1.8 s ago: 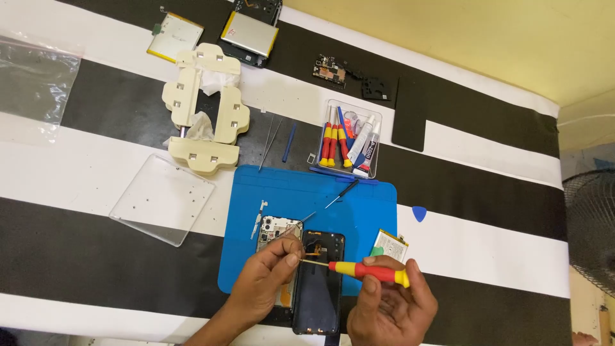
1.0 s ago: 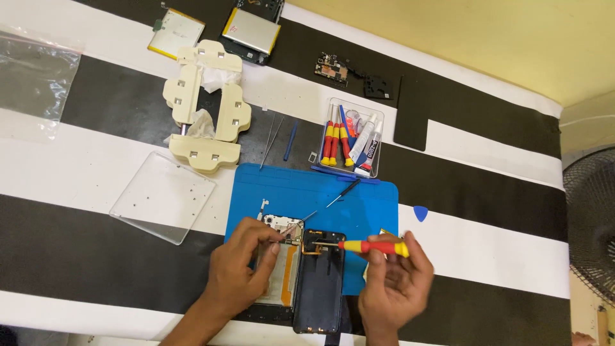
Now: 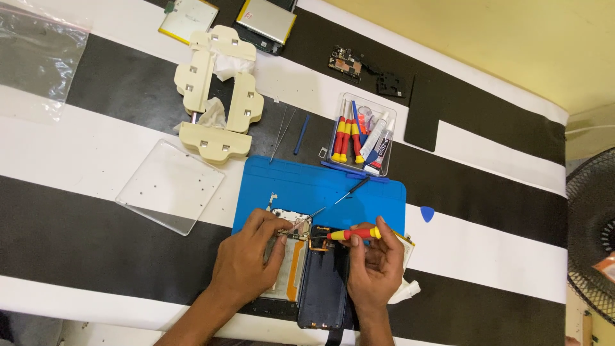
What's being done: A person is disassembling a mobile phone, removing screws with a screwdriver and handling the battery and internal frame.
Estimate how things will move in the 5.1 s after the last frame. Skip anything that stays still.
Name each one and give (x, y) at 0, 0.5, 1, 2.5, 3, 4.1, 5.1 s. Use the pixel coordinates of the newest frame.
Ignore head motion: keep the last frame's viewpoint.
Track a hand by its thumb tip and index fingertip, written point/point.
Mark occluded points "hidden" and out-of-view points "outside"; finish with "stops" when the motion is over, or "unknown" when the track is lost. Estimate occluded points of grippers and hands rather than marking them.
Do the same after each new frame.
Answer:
right hand: (355, 238)/(378, 219) (354, 239)/(378, 218) (355, 237)/(377, 217) (361, 224)/(377, 208) (362, 224)/(378, 208) (362, 225)/(380, 209) (346, 242)/(375, 224)

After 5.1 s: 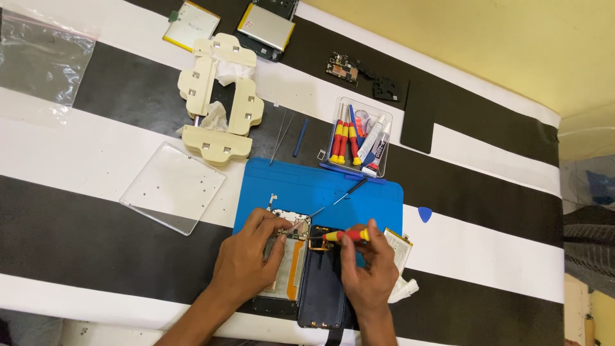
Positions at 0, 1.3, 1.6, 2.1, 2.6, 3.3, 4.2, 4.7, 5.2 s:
red and yellow screwdriver: (341, 235) (326, 235) (335, 233) (330, 231) (335, 232) (337, 236) (331, 234) (328, 237) (324, 238)
right hand: (345, 241)/(372, 222) (333, 240)/(334, 223) (330, 244)/(352, 219) (340, 233)/(341, 223) (332, 244)/(350, 223) (333, 243)/(345, 228) (337, 232)/(339, 225) (326, 246)/(330, 230) (334, 241)/(333, 234)

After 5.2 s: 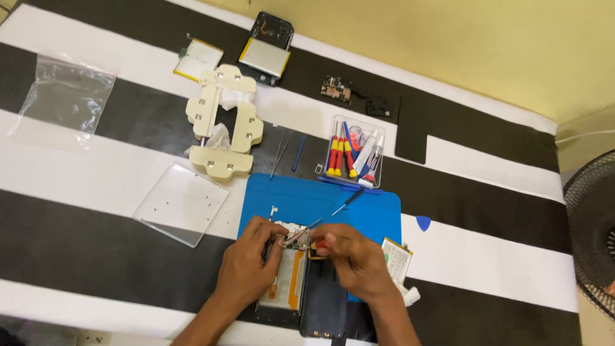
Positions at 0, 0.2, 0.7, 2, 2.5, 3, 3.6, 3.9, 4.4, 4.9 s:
red and yellow screwdriver: (319, 244) (324, 240) (329, 238) (434, 238) (430, 240) (428, 239) (421, 237) stops
flat silver tweezers: (296, 235) (296, 235) (296, 235) (296, 235) (296, 235) (296, 235) (294, 238) (308, 206) (316, 218) (316, 218)
thin silver metal bracket: (273, 212) (273, 212) (273, 212) (273, 212) (273, 212) (273, 212) (273, 212) (273, 212) (263, 223) (268, 227)
right hand: (330, 248)/(327, 239) (327, 245)/(331, 234) (331, 245)/(341, 232) (445, 226)/(454, 221) (442, 226)/(450, 219) (439, 225)/(448, 215) (313, 239)/(308, 221) (324, 215)/(323, 206) (344, 240)/(344, 226) (358, 240)/(355, 231)

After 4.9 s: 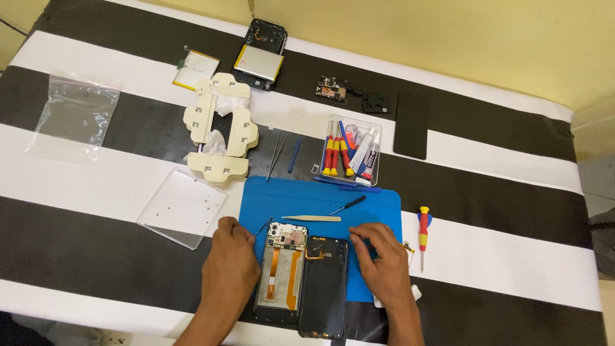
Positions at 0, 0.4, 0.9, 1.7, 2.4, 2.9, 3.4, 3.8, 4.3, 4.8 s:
thin silver metal bracket: (261, 229) hidden hidden (290, 269) (289, 252) (290, 252) (289, 249) (295, 268) (291, 263) (294, 259)
left hand: (252, 239)/(248, 242) (241, 251)/(244, 249) outside/(264, 343) (282, 269)/(286, 259) (277, 257)/(280, 245) (276, 256)/(278, 245) (269, 252)/(271, 235) (288, 269)/(287, 277) (278, 267)/(276, 270) (277, 264)/(279, 253)
right hand: (353, 239)/(350, 230) (332, 258)/(330, 247) (348, 292)/(344, 280) (297, 279)/(295, 266) (309, 266)/(304, 258) (314, 262)/(309, 256) (309, 264)/(304, 258) (288, 282)/(289, 287) (304, 272)/(303, 256) (316, 264)/(316, 255)

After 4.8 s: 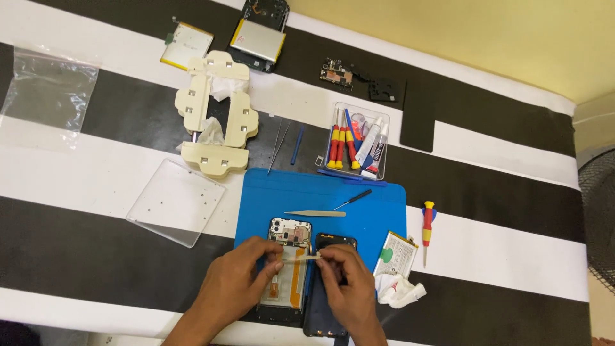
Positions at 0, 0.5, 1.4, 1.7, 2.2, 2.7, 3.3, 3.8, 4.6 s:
thin silver metal bracket: (299, 259) (290, 249) (289, 246) (289, 245) (290, 245) (290, 246) (292, 245) stops
left hand: (280, 263)/(281, 251) (272, 251)/(270, 245) (266, 250)/(265, 242) (267, 251)/(266, 242) (270, 262)/(272, 246) (274, 270)/(280, 246) (277, 272)/(281, 246) (277, 272)/(281, 245) (274, 272)/(288, 239)
right hand: (320, 263)/(321, 254) (310, 258)/(312, 250) (308, 252)/(310, 247) (308, 253)/(309, 247) (305, 251)/(309, 250) (304, 254)/(308, 252) (310, 257)/(311, 246) (313, 257)/(306, 242) (307, 254)/(309, 246)

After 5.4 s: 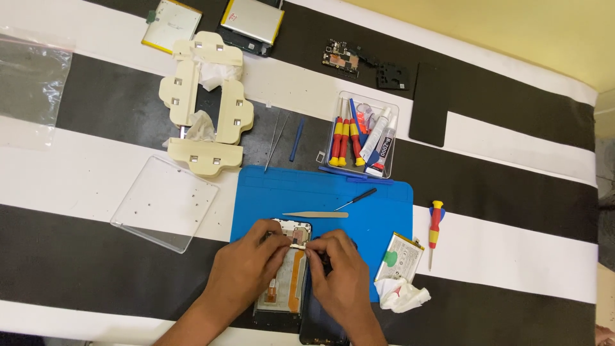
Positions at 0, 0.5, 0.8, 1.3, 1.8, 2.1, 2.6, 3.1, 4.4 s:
small black screwdriver: (358, 198) (358, 198) (358, 198) (358, 198) (358, 198) (358, 198) (358, 198) (358, 198) (372, 194)
left hand: (286, 248)/(285, 241) (288, 250)/(285, 243) (287, 250)/(286, 246) (287, 246)/(289, 236) (286, 247)/(285, 242) (276, 276)/(283, 252) (284, 284)/(288, 255) (291, 294)/(289, 255) (293, 293)/(292, 256)
right hand: (308, 251)/(310, 247) (303, 265)/(313, 253) (306, 261)/(307, 248) (304, 269)/(305, 247) (304, 271)/(305, 247) (304, 269)/(304, 247) (298, 272)/(296, 246) (308, 266)/(308, 240) (373, 195)/(386, 179)

